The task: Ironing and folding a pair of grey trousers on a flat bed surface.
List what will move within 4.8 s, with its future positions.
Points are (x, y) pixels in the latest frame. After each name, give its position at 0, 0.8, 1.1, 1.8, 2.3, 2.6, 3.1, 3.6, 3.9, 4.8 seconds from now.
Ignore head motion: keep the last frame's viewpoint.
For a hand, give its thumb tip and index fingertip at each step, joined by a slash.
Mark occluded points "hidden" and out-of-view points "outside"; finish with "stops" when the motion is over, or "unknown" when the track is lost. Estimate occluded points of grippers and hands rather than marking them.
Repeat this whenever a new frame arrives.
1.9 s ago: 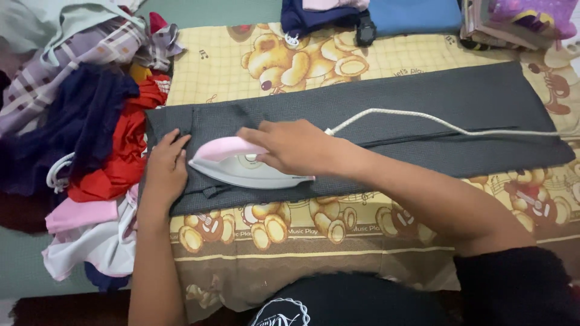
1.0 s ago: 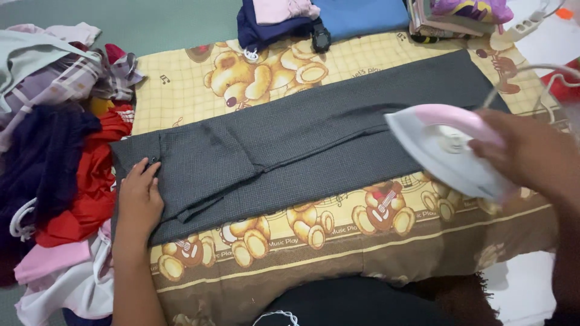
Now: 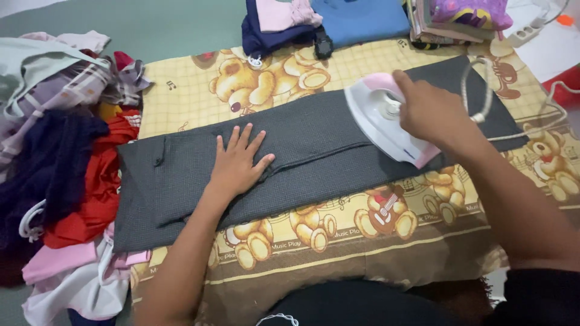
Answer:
pink and white clothes iron: (390, 118) (469, 114) (438, 110) (227, 171) (233, 156) (283, 139) (418, 109) (486, 109) (476, 99) (537, 97)
left hand: (272, 156)/(263, 134) (273, 158)/(265, 133) (239, 147)/(231, 118) (177, 153)/(173, 136) (171, 156)/(163, 138) (174, 157)/(165, 139) (171, 161)/(158, 141) (171, 159)/(159, 141) (171, 159)/(160, 141) (330, 149)/(326, 120)
right hand: (407, 105)/(398, 78) (491, 112)/(490, 80) (454, 102)/(459, 64) (223, 155)/(209, 127) (229, 141)/(214, 115) (282, 122)/(271, 96) (422, 88)/(421, 59) (495, 89)/(500, 58) (487, 80)/(488, 50) (552, 82)/(555, 48)

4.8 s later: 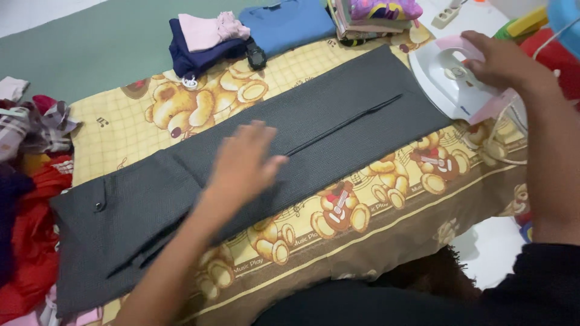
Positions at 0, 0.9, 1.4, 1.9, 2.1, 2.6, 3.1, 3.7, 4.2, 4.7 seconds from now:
pink and white clothes iron: (456, 79) (431, 65) (431, 65) (431, 65) (431, 65) (431, 65) (431, 65) (441, 62) (431, 48) (368, 83)
dark grey trousers: (276, 149) (276, 149) (276, 149) (261, 164) (258, 160) (259, 168) (262, 165) stops
left hand: (281, 159)/(272, 132) (333, 145)/(328, 129) (257, 172)/(256, 153) (108, 240)/(90, 230) (109, 237)/(94, 229) (97, 259)/(92, 253) (150, 194)/(129, 175) (152, 194)/(133, 177) stops
right hand: (468, 63)/(464, 32) (442, 134)/(440, 137) (430, 152)/(426, 143) (414, 98)/(413, 104) (419, 91)/(415, 93) (428, 104)/(419, 100) (337, 93)/(332, 76) (452, 39)/(466, 18) (455, 33)/(466, 4) (389, 60)/(390, 39)

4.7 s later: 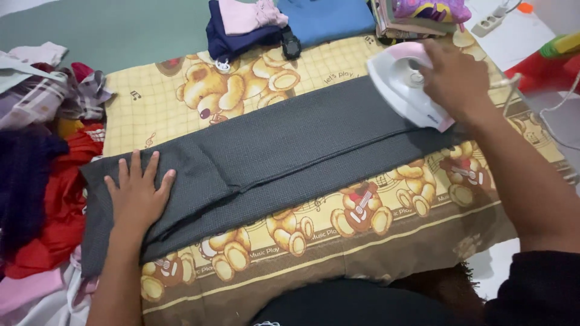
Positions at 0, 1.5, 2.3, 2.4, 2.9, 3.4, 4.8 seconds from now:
pink and white clothes iron: (411, 85) (470, 76) stops
dark grey trousers: (288, 158) (288, 158) (283, 156) (283, 157) (297, 154) (310, 152) (288, 156)
left hand: (173, 174)/(156, 154) (341, 161)/(331, 130) (346, 166)/(337, 134) (345, 169)/(338, 138) (207, 177)/(194, 154) (215, 179)/(199, 156) (278, 155)/(273, 133)
right hand: (424, 66)/(427, 44) (501, 108)/(487, 123) (429, 116)/(436, 112) (431, 117)/(442, 110) (450, 104)/(448, 101) (473, 75)/(484, 65) (342, 176)/(330, 135)

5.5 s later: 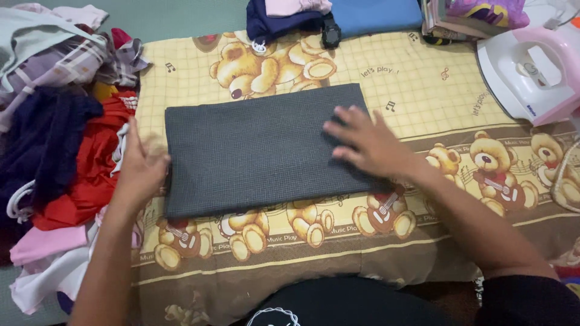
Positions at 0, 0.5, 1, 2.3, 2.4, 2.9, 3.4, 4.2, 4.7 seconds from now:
pink and white clothes iron: (533, 74) (533, 74) (533, 74) (527, 72) (521, 70) (441, 118) (448, 123) (457, 117) (443, 95)
dark grey trousers: (270, 151) (275, 148) (358, 130) stops
left hand: (171, 158)/(137, 116) (244, 156)/(235, 131) (319, 141)/(307, 114) (336, 168)/(330, 126) (336, 167)/(330, 126) (320, 146)/(312, 115) stops
right hand: (332, 149)/(325, 121) (342, 95)/(346, 96) (431, 74)/(439, 62) (542, 59)/(568, 36) (542, 61)/(573, 32) (445, 95)/(446, 71) (456, 104)/(455, 79) (465, 100)/(466, 73) (457, 76)/(455, 53)

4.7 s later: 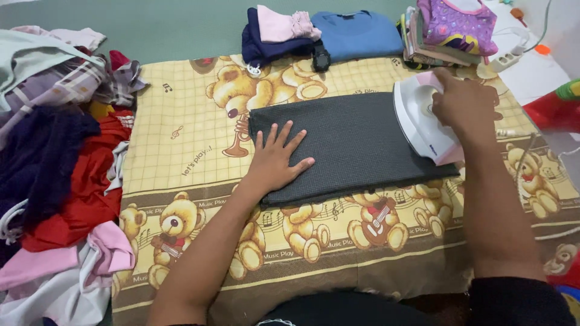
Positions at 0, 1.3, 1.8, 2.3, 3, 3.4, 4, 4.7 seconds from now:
pink and white clothes iron: (429, 117) (441, 148) (431, 125) (431, 134) (437, 142) (429, 124) (440, 138) (442, 143)
left hand: (312, 161)/(305, 131) (311, 161)/(303, 131) (309, 159)/(302, 130) (264, 108)/(256, 117) (278, 114)/(262, 92) (339, 184)/(335, 145) (304, 197)/(315, 187) (314, 195)/(307, 175)
right hand: (441, 97)/(439, 76) (455, 130)/(455, 106) (442, 106)/(441, 79) (444, 116)/(442, 90) (450, 125)/(450, 98) (441, 105)/(438, 78) (453, 119)/(453, 93) (456, 124)/(455, 97)

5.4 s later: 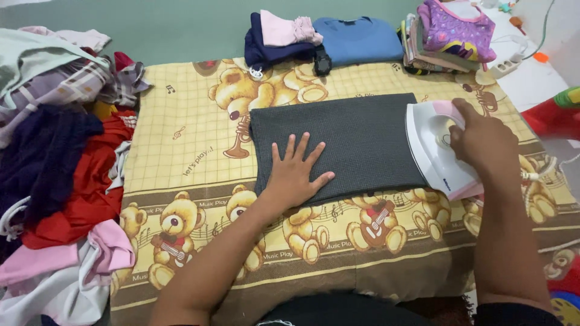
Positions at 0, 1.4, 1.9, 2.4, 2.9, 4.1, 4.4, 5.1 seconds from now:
pink and white clothes iron: (442, 148) (432, 119) (448, 147) (437, 133) (434, 130) (426, 126) (441, 155) (420, 136)
right hand: (456, 129)/(457, 104) (445, 102)/(442, 73) (460, 128)/(461, 100) (449, 113)/(446, 85) (443, 109)/(442, 83) (433, 108)/(433, 81) (449, 138)/(447, 109) (422, 115)/(421, 89)

